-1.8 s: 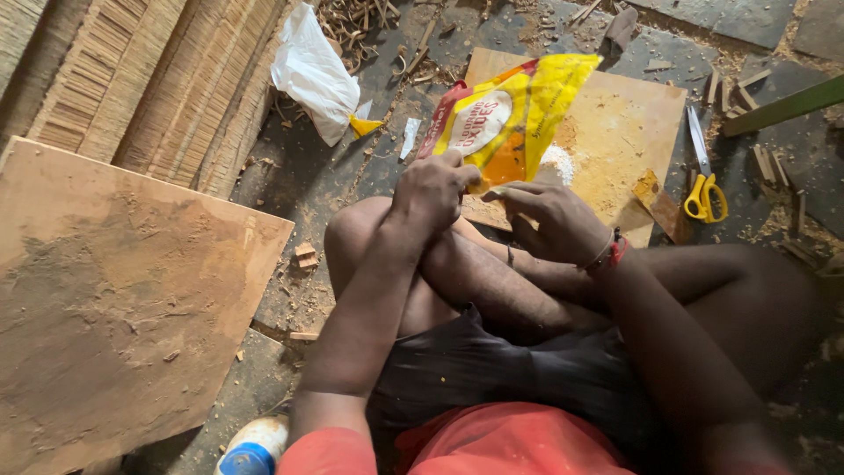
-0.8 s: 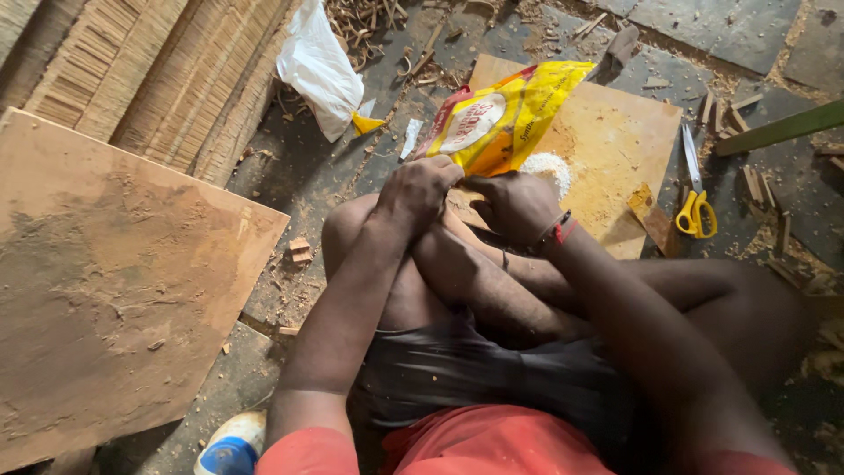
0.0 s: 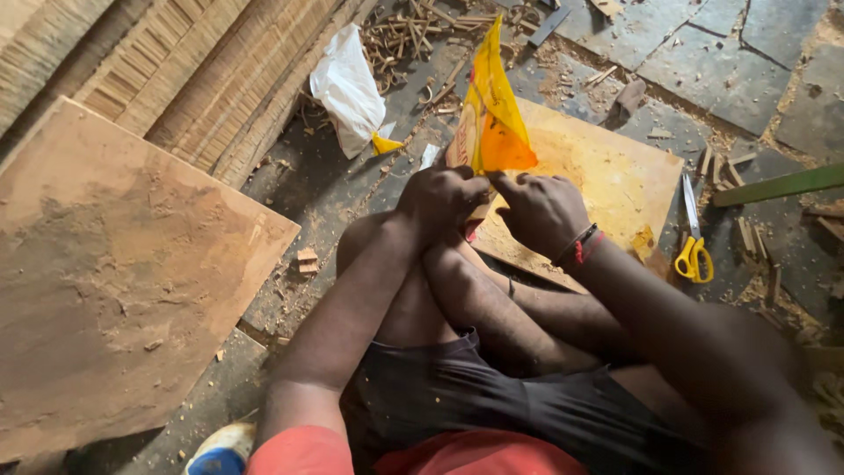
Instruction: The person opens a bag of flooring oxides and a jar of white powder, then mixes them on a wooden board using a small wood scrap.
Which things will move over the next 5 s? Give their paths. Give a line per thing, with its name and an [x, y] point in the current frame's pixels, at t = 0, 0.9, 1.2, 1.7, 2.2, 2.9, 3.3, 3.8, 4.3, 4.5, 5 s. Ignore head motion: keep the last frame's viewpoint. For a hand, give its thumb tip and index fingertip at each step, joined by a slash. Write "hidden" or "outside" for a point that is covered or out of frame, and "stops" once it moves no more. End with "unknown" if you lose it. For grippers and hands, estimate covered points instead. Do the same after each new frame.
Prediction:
yellow and red flooring oxides bag: [488, 119] [472, 124] [481, 133] [502, 123] [506, 74] [549, 74] [526, 56] [507, 40] [486, 45] [519, 75] [562, 123]
left hand: [480, 199]/[476, 193] [468, 201]/[459, 196] [473, 204]/[468, 183] [500, 217]/[495, 201] [457, 121]/[457, 141] [459, 87]/[495, 80] [448, 82]/[484, 71] [430, 83]/[463, 67] [405, 72]/[438, 55] [422, 78]/[452, 70] [475, 99]/[461, 90]
right hand: [499, 211]/[500, 185] [512, 189]/[514, 190] [525, 200]/[507, 185] [503, 130]/[534, 107] [553, 77]/[563, 88] [679, 110]/[646, 122] [596, 172]/[591, 177] [763, 192]/[742, 208] [724, 292]/[705, 298] [771, 278]/[746, 275] [645, 183]/[658, 163]

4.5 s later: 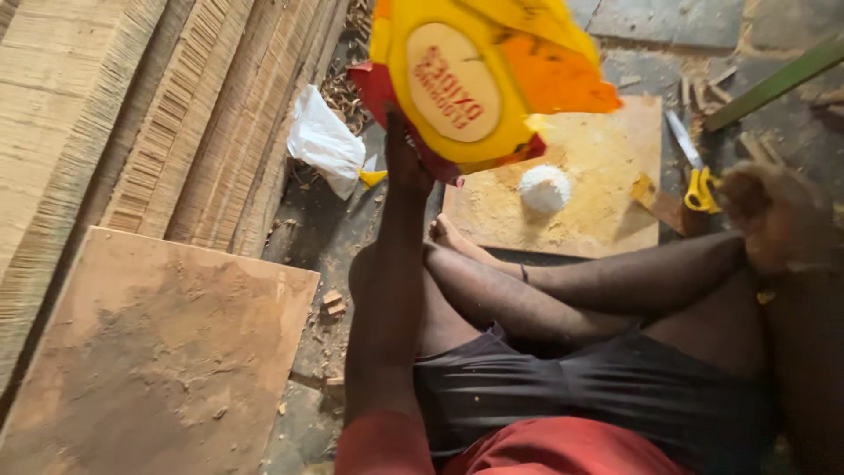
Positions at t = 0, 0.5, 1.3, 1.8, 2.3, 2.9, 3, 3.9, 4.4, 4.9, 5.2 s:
yellow and red flooring oxides bag: [468, 77] [518, 102] [556, 102] [556, 104] [555, 101] [550, 99] [555, 97] [550, 107] [556, 114] [566, 108] [563, 104]
left hand: [387, 111]/[411, 95] [436, 111]/[424, 108] [497, 96]/[461, 85] [500, 101]/[462, 91] [510, 103]/[471, 87] [506, 104]/[467, 84] [508, 105]/[468, 84] [510, 120]/[465, 92] [512, 125]/[466, 96] [521, 124]/[474, 93] [518, 114]/[472, 90]
right hand: [777, 166]/[752, 173] [612, 125]/[617, 103] [618, 141]/[618, 123] [612, 141]/[611, 121] [608, 143]/[608, 120] [604, 139]/[604, 119] [607, 134]/[607, 114] [607, 154]/[606, 135] [607, 154]/[606, 137] [618, 142]/[619, 123] [618, 136]/[620, 118]

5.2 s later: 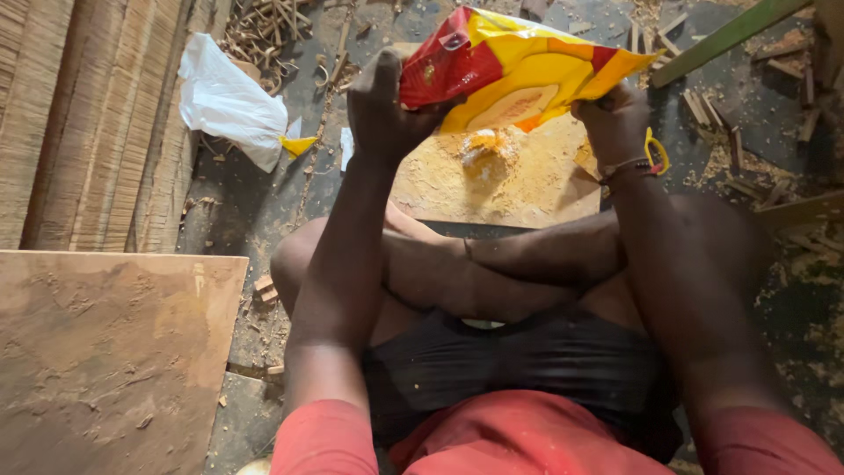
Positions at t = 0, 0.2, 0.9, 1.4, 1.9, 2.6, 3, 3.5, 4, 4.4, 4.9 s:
yellow and red flooring oxides bag: [517, 73] [516, 75] [498, 79] [504, 71] [507, 82] [504, 74] [500, 78] [513, 91] [515, 87] [522, 81] [510, 86]
left hand: [465, 94]/[409, 63] [464, 101]/[407, 71] [450, 101]/[395, 67] [455, 96]/[395, 75] [453, 104]/[397, 74] [450, 94]/[394, 70] [449, 96]/[392, 69] [462, 107]/[410, 76] [458, 102]/[406, 78] [464, 103]/[410, 81] [459, 104]/[406, 72]
right hand: [576, 104]/[579, 84] [575, 106]/[577, 84] [561, 118]/[559, 98] [565, 103]/[565, 85] [569, 119]/[569, 99] [562, 101]/[563, 85] [554, 112]/[555, 96] [572, 125]/[572, 103] [571, 109]/[579, 88] [575, 104]/[580, 87] [567, 115]/[570, 99]

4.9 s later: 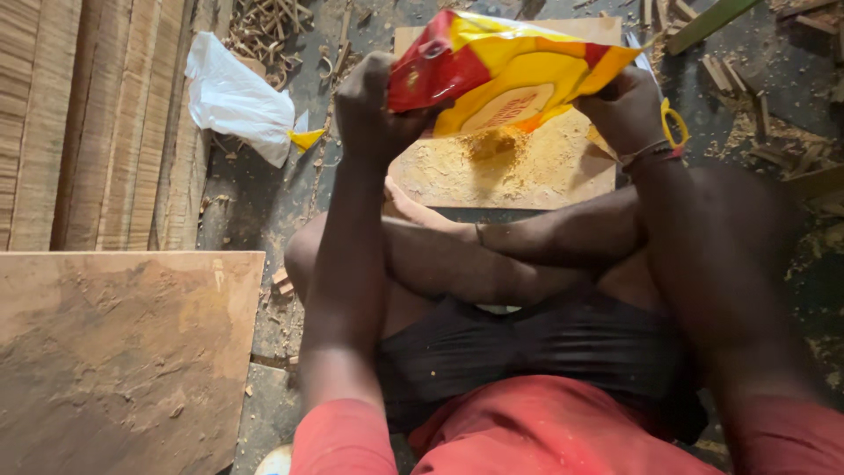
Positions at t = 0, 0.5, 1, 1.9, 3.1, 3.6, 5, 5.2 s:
yellow and red flooring oxides bag: [508, 74] [513, 70] [500, 67] [478, 54] [408, 39] [273, 62] [260, 93] [260, 93]
yellow-handled scissors: [666, 112] [666, 112] [666, 112] [666, 112] [666, 112] [666, 112] [676, 99] [696, 85]
flat yellow-stained scraper: [600, 142] [600, 142] [600, 142] [600, 142] [600, 142] [641, 150] [534, 115] [535, 111]
left hand: [453, 99]/[397, 70] [445, 97]/[389, 74] [435, 94]/[378, 72] [412, 102]/[405, 79] [354, 54]/[354, 44] [274, 74]/[249, 75] [529, 114]/[540, 107] [533, 114]/[543, 102]
right hand: [572, 99]/[575, 82] [581, 97]/[581, 83] [568, 97]/[568, 81] [595, 31]/[603, 28] [679, 34]/[680, 42] [650, 154]/[657, 135] [658, 140]/[674, 125] [669, 122]/[689, 119]

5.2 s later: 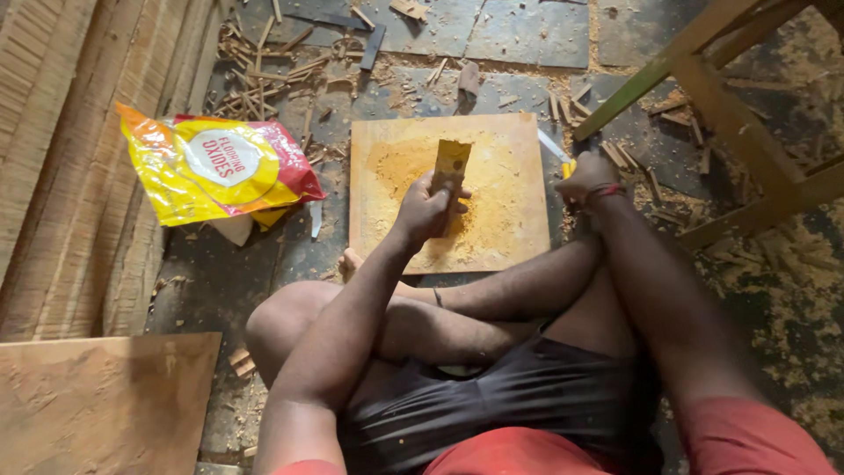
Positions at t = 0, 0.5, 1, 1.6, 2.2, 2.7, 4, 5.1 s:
yellow-handled scissors: [564, 160] [500, 165] [422, 208] [451, 203] [479, 191] [477, 191] [491, 180] [491, 182]
flat yellow-stained scraper: [448, 178] [436, 172] [396, 172] [416, 171] [433, 183] [431, 183] [436, 187] [440, 191]
left hand: [451, 187]/[459, 177] [452, 180]/[455, 167] [429, 179]/[424, 167] [438, 181]/[433, 174] [436, 188]/[443, 176] [436, 188]/[441, 177] [439, 187]/[445, 188] [439, 186]/[451, 192]
right hand: [559, 192]/[574, 190] [517, 203]/[521, 178] [473, 223]/[476, 207] [463, 244]/[481, 197] [475, 236]/[506, 183] [482, 231]/[501, 189] [473, 232]/[506, 179] [481, 233]/[508, 185]

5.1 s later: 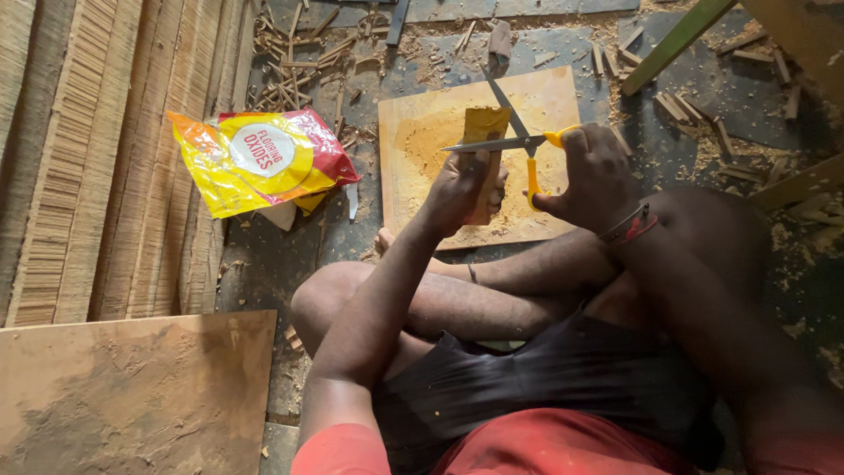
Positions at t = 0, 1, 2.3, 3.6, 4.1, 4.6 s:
yellow-handled scissors: [527, 141] [529, 138] [576, 104] [520, 149] [519, 170] [516, 172]
flat yellow-stained scraper: [483, 156] [481, 160] [463, 152] [440, 150] [459, 165] [444, 154]
left hand: [485, 149]/[500, 154] [484, 156]/[494, 153] [473, 155]/[481, 142] [468, 163]/[464, 143] [484, 189]/[482, 175] [473, 167]/[469, 165]
right hand: [535, 196]/[563, 140] [534, 192]/[565, 138] [560, 163]/[600, 124] [534, 185]/[555, 132] [540, 190]/[550, 142] [535, 202]/[546, 144]

